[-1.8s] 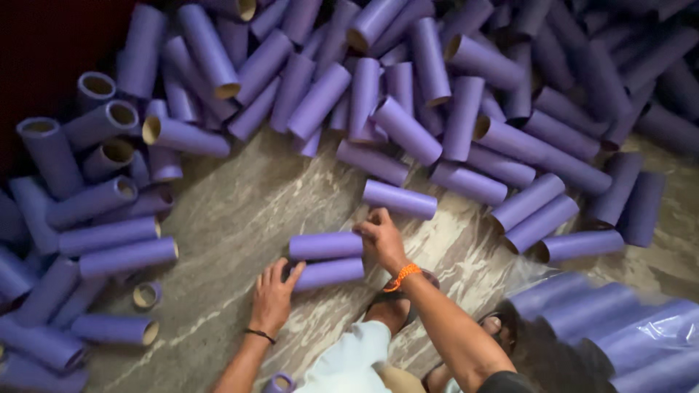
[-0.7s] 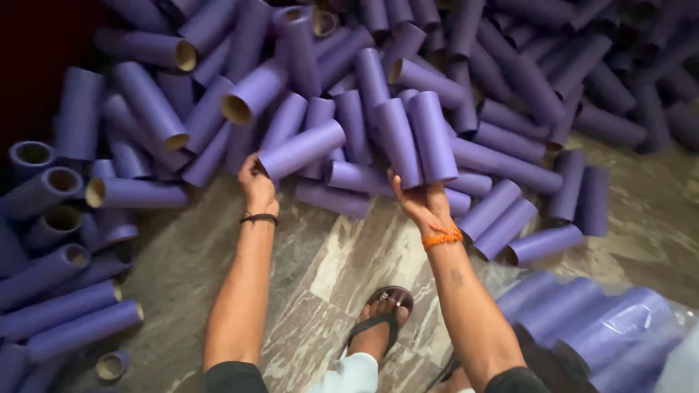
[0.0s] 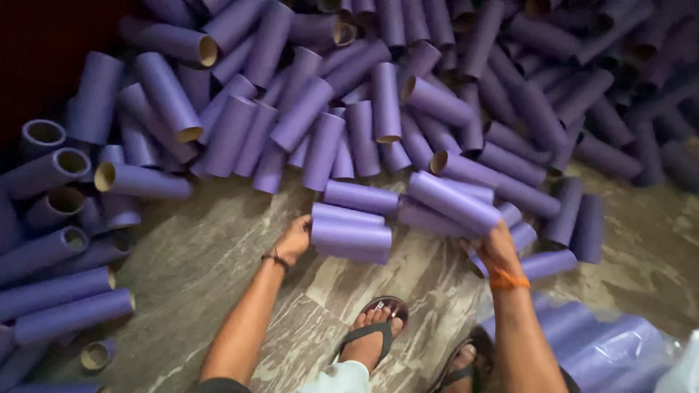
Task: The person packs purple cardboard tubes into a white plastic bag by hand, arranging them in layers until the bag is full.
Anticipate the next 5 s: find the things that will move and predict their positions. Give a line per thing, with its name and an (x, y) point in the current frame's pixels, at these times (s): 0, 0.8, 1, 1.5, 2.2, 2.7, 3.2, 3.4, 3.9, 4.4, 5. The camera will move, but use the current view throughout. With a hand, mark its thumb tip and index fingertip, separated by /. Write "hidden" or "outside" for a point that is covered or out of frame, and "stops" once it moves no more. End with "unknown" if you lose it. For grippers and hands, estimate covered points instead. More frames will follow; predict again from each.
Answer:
white plastic bag: (606, 351) (606, 351) (606, 351) (606, 351) (606, 351) (606, 351) (606, 351) outside (661, 388) outside outside
bunch of purple cardboard tubes: (351, 234) (236, 123) (246, 123) (272, 105) (280, 254) outside outside outside stops
bunch of purple cardboard tubes: (450, 203) (358, 235) (353, 225) (401, 56) (466, 291) outside outside outside stops
left hand: (323, 230)/(326, 217) (216, 152)/(214, 141) (225, 151)/(218, 137) (247, 132)/(240, 119) (283, 274)/(291, 254) outside outside outside outside outside outside
right hand: (480, 210)/(469, 201) (390, 238)/(381, 235) (389, 224)/(377, 217) (402, 105)/(412, 86) (446, 298)/(437, 285) outside outside outside outside outside outside

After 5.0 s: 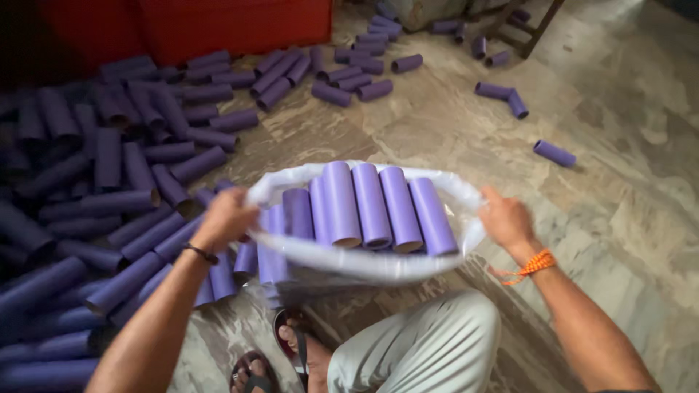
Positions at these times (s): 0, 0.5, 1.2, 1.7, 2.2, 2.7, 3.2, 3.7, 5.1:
white plastic bag: (366, 229) (375, 228) (366, 222) (371, 232) (392, 234) (380, 220) (305, 251) stops
bunch of purple cardboard tubes: hidden hidden hidden hidden hidden hidden hidden (217, 277) (175, 338)
left hand: (259, 206)/(258, 207) (269, 217)/(265, 216) (444, 231)/(446, 211) (474, 252)/(467, 240) (280, 232)/(279, 231) (246, 207)/(246, 190) (145, 272)/(130, 258) outside outside
right hand: (481, 200)/(485, 192) (460, 198)/(463, 178) (504, 213)/(495, 196) (497, 238)/(490, 222) (414, 250)/(386, 219) (267, 254)/(260, 243) (227, 257)/(228, 248) (219, 311)/(225, 280) (193, 332)/(184, 338)

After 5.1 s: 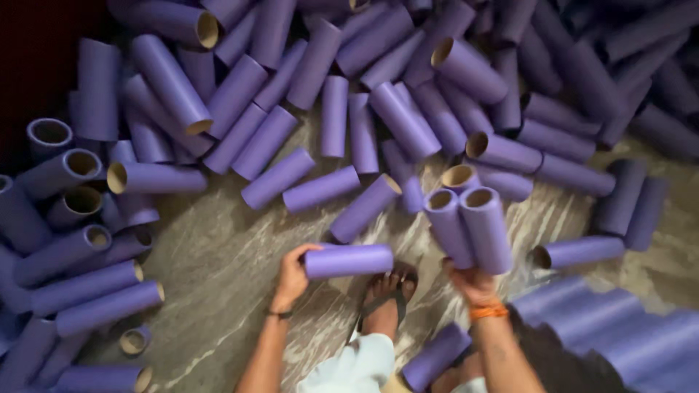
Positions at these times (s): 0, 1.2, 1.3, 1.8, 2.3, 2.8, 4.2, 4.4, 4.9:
white plastic bag: (612, 338) (612, 338) (612, 338) (612, 338) (612, 338) (612, 338) (663, 372) (663, 376) outside
bunch of purple cardboard tubes: (348, 261) (377, 234) (367, 240) (264, 193) (267, 278) (578, 384) outside stops
bunch of purple cardboard tubes: (467, 222) (407, 138) (401, 134) (411, 124) (470, 284) outside outside stops
left hand: (319, 265)/(320, 252) (351, 245)/(353, 234) (341, 252)/(341, 237) (247, 222)/(243, 210) (280, 300)/(287, 279) outside outside outside outside
right hand: (482, 244)/(468, 229) (439, 155)/(422, 150) (438, 153)/(425, 145) (413, 170)/(420, 148) (459, 297)/(446, 283) outside outside outside outside

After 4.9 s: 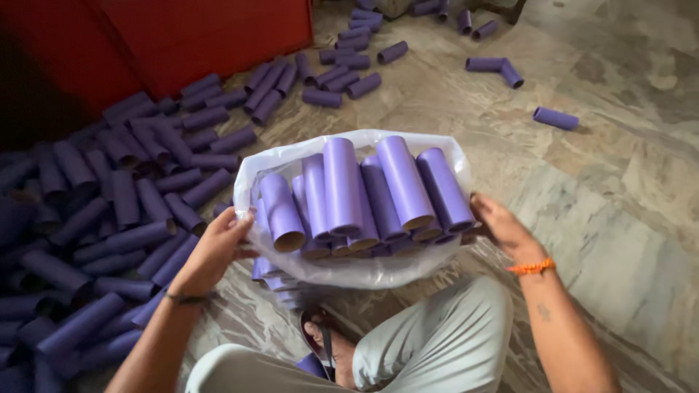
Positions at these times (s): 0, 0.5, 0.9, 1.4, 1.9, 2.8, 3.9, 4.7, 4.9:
white plastic bag: (355, 218) (362, 229) (356, 225) (366, 212) (385, 212) (362, 231) stops
bunch of purple cardboard tubes: (317, 199) (317, 199) (317, 199) (317, 199) (313, 213) hidden hidden hidden hidden
bunch of purple cardboard tubes: (410, 191) (410, 191) (413, 195) (399, 190) (418, 209) hidden hidden hidden hidden
bunch of purple cardboard tubes: hidden hidden hidden hidden hidden outside (246, 328) (206, 372) (229, 334)
left hand: (249, 217)/(257, 213) (277, 198)/(285, 202) (400, 227)/(399, 189) (456, 209)/(458, 189) (245, 200)/(247, 197) outside outside outside outside
right hand: (470, 204)/(467, 199) (484, 172)/(468, 167) (447, 193)/(441, 187) (487, 172)/(490, 156) (343, 222)/(322, 202) outside (267, 341)/(251, 337) (242, 365)/(226, 363) (251, 322)/(251, 307)

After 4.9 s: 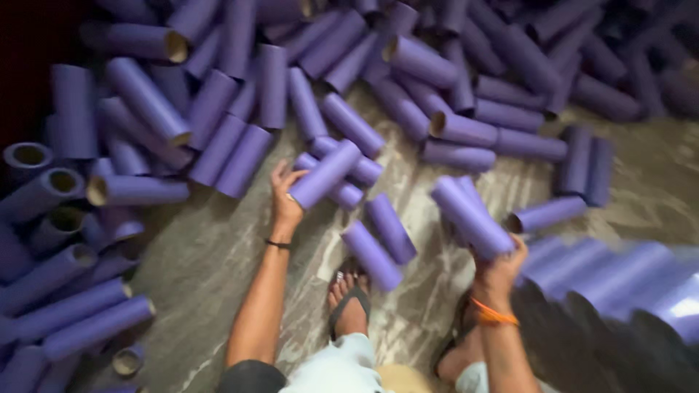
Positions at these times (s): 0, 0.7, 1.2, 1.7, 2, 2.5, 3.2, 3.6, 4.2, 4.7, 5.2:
purple cardboard tube: (324, 175) (124, 332) hidden hidden hidden hidden hidden hidden hidden hidden hidden
bunch of purple cardboard tubes: (472, 216) (448, 242) (436, 253) (412, 282) (410, 199) (358, 179) (417, 218) (418, 213) (436, 241) outside outside
bunch of purple cardboard tubes: hidden hidden hidden (275, 235) (246, 229) (253, 168) (334, 166) (288, 151) (283, 198) (525, 301) outside
left hand: (310, 190)/(305, 173) (187, 295)/(202, 288) (294, 304)/(277, 278) (338, 269)/(316, 226) (250, 256)/(237, 236) (225, 188)/(214, 173) (286, 163)/(302, 158) (282, 181)/(269, 170) (285, 215)/(297, 206) (492, 366)/(527, 344) outside
right hand: (498, 244)/(510, 235) (474, 257)/(459, 249) (458, 272)/(453, 256) (451, 295)/(437, 285) (428, 233)/(431, 211) (391, 210)/(389, 184) (445, 241)/(434, 216) (443, 237)/(436, 211) (444, 267)/(435, 237) outside outside

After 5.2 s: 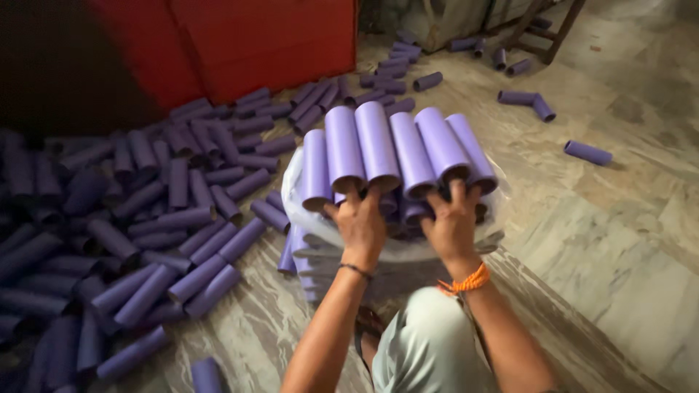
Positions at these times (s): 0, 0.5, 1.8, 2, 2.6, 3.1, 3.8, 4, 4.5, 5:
white plastic bag: (391, 224) (391, 224) (388, 222) (393, 223) (382, 224) (389, 207) (400, 184) (406, 194) (389, 193) (392, 189)
bunch of purple cardboard tubes: (439, 153) (431, 165) (431, 165) (431, 165) (431, 165) (431, 165) (431, 165) (431, 165) (431, 165) (419, 170)
bunch of purple cardboard tubes: (347, 153) (337, 163) (337, 163) (335, 165) (338, 173) (354, 158) stops
left hand: (375, 201)/(383, 181) (274, 139)/(277, 159) (313, 145)/(294, 144) (312, 149)/(295, 141) (305, 171)/(304, 158) (289, 169)/(299, 159) (266, 159)/(268, 159) (302, 161)/(306, 159) (358, 130)/(366, 125) (487, 199)/(495, 188)
right hand: (422, 217)/(422, 192) (501, 138)/(512, 119) (372, 184)/(370, 127) (325, 230)/(303, 173) (321, 227)/(316, 221) (404, 161)/(390, 136) (545, 149)/(543, 137) (507, 179)/(493, 165) (570, 141)/(556, 141) (571, 161)/(565, 163)

